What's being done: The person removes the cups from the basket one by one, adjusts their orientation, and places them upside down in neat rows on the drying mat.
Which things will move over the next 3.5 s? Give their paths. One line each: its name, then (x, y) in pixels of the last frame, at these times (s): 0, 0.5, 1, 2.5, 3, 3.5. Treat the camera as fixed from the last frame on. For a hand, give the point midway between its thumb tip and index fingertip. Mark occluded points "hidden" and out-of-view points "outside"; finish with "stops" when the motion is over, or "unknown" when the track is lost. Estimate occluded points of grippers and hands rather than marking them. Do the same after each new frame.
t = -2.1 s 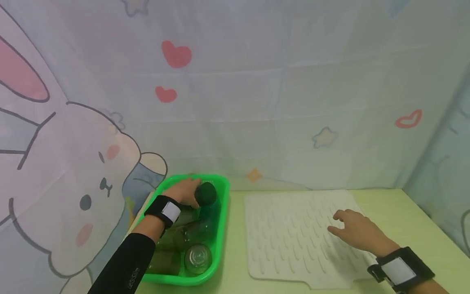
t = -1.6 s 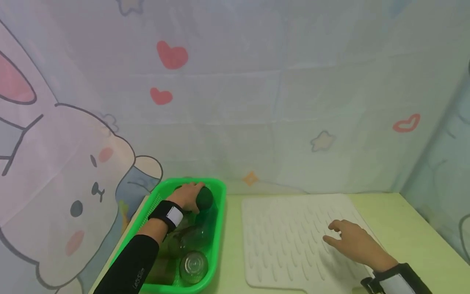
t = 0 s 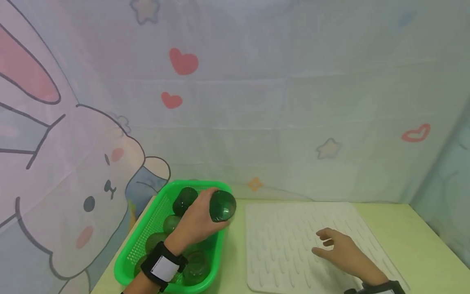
dark gray translucent cup: (222, 207) (246, 218) (272, 230) (295, 235) (278, 225) (263, 210)
left hand: (231, 200) (253, 211) (275, 218) (263, 221) (256, 231) (260, 237)
right hand: (313, 235) (303, 234) (299, 225) (302, 221) (284, 211) (266, 198)

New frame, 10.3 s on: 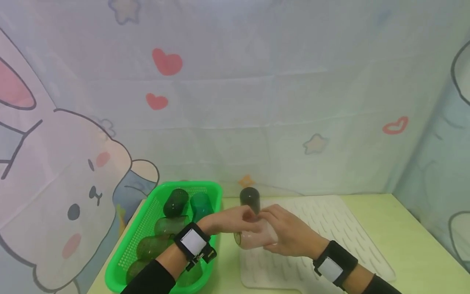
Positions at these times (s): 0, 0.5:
pink translucent cup: (256, 234) (281, 218)
left hand: (263, 218) (249, 215)
right hand: (265, 224) (288, 215)

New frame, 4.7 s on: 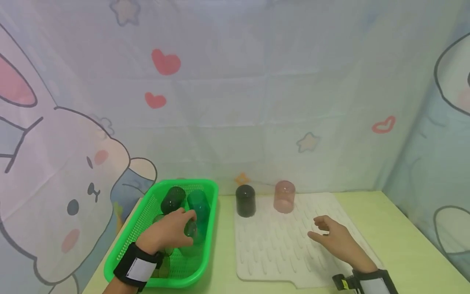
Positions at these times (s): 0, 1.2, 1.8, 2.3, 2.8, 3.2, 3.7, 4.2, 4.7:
pink translucent cup: (188, 237) (266, 233) (270, 235) (292, 221) (312, 205) (320, 199) (320, 196) (321, 193) (320, 192)
left hand: (205, 225) (266, 214) (275, 219) (265, 222) (258, 229) (256, 228) (256, 229) (258, 232) (260, 231)
right hand: (311, 220) (277, 229) (275, 232) (293, 214) (313, 198) (321, 194) unknown

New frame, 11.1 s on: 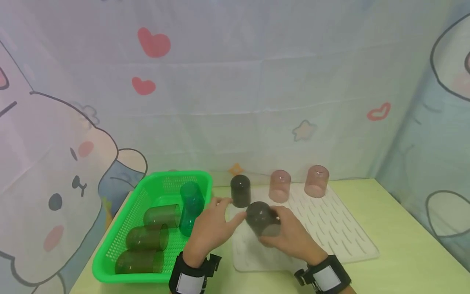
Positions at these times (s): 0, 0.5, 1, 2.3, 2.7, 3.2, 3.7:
dark gray translucent cup: (264, 220) (255, 216) (247, 211) stops
left hand: (246, 202) (237, 207) (234, 205) (237, 213) (222, 213) (196, 202) (185, 205)
right hand: (267, 218) (259, 211) (252, 207) (275, 208) (297, 219) (296, 220) (300, 218)

